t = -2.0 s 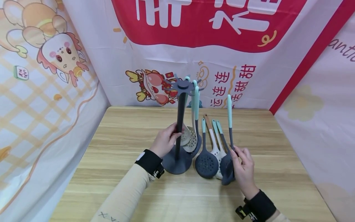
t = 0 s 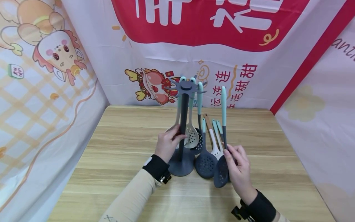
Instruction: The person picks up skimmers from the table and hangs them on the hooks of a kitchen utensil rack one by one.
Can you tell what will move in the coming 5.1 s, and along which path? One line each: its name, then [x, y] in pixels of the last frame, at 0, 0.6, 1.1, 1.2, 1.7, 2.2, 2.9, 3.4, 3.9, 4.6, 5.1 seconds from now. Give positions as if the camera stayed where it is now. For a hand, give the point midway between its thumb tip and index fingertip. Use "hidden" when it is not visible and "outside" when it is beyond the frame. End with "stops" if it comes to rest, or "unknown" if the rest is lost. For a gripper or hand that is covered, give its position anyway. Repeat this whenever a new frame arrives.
dark gray skimmer with mint handle: [225, 137] [219, 135] [217, 134] [217, 134] [216, 135] [216, 135] [216, 135] [216, 136] [214, 136] [214, 136] [211, 136]
right hand: [221, 147] [217, 146] [215, 145] [215, 146] [215, 147] [214, 146] [214, 147] [214, 147] [213, 148] stops

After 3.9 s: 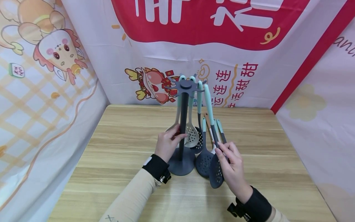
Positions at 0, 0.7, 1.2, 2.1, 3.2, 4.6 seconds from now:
dark gray skimmer with mint handle: [214, 135] [213, 135] [211, 135] [206, 133] [201, 131] [198, 130]
right hand: [213, 146] [212, 147] [210, 147] [204, 145] [200, 142] [206, 144]

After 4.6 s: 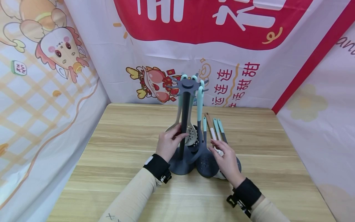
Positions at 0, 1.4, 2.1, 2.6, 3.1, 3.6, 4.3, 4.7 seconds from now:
right hand: [207, 144] [222, 146] [223, 150] stops

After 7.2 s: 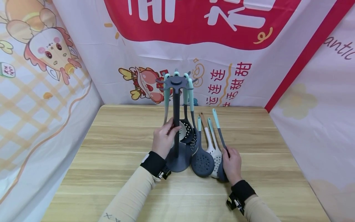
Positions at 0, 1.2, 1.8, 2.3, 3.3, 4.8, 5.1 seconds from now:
dark gray skimmer with mint handle: [223, 141] [226, 142] [230, 143] [231, 144] [233, 143] [231, 138] [229, 137]
right hand: [222, 147] [224, 151] [228, 153] [230, 153] [231, 152] [226, 147] [224, 146]

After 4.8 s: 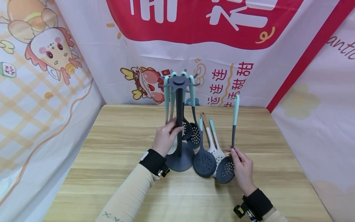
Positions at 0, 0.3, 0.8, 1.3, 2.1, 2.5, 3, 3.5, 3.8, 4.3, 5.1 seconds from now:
dark gray skimmer with mint handle: [233, 138] [231, 137] [229, 135] [225, 133] [215, 129] [211, 129] [209, 128] [208, 128] [207, 128] [205, 129] [196, 128]
right hand: [228, 147] [225, 146] [221, 146] [218, 144] [209, 142] [206, 141] [205, 142] [205, 141] [206, 141] [204, 141] [192, 140]

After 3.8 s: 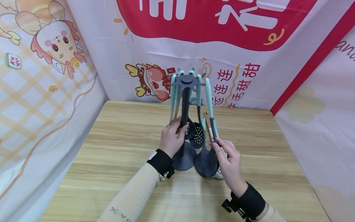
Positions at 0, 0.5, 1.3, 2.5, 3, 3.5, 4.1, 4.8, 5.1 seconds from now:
dark gray skimmer with mint handle: [212, 129] [210, 129] [200, 127] [198, 126] stops
right hand: [210, 141] [208, 141] [196, 140] [194, 134] [196, 135] [198, 136] [210, 135] [217, 141] [218, 143]

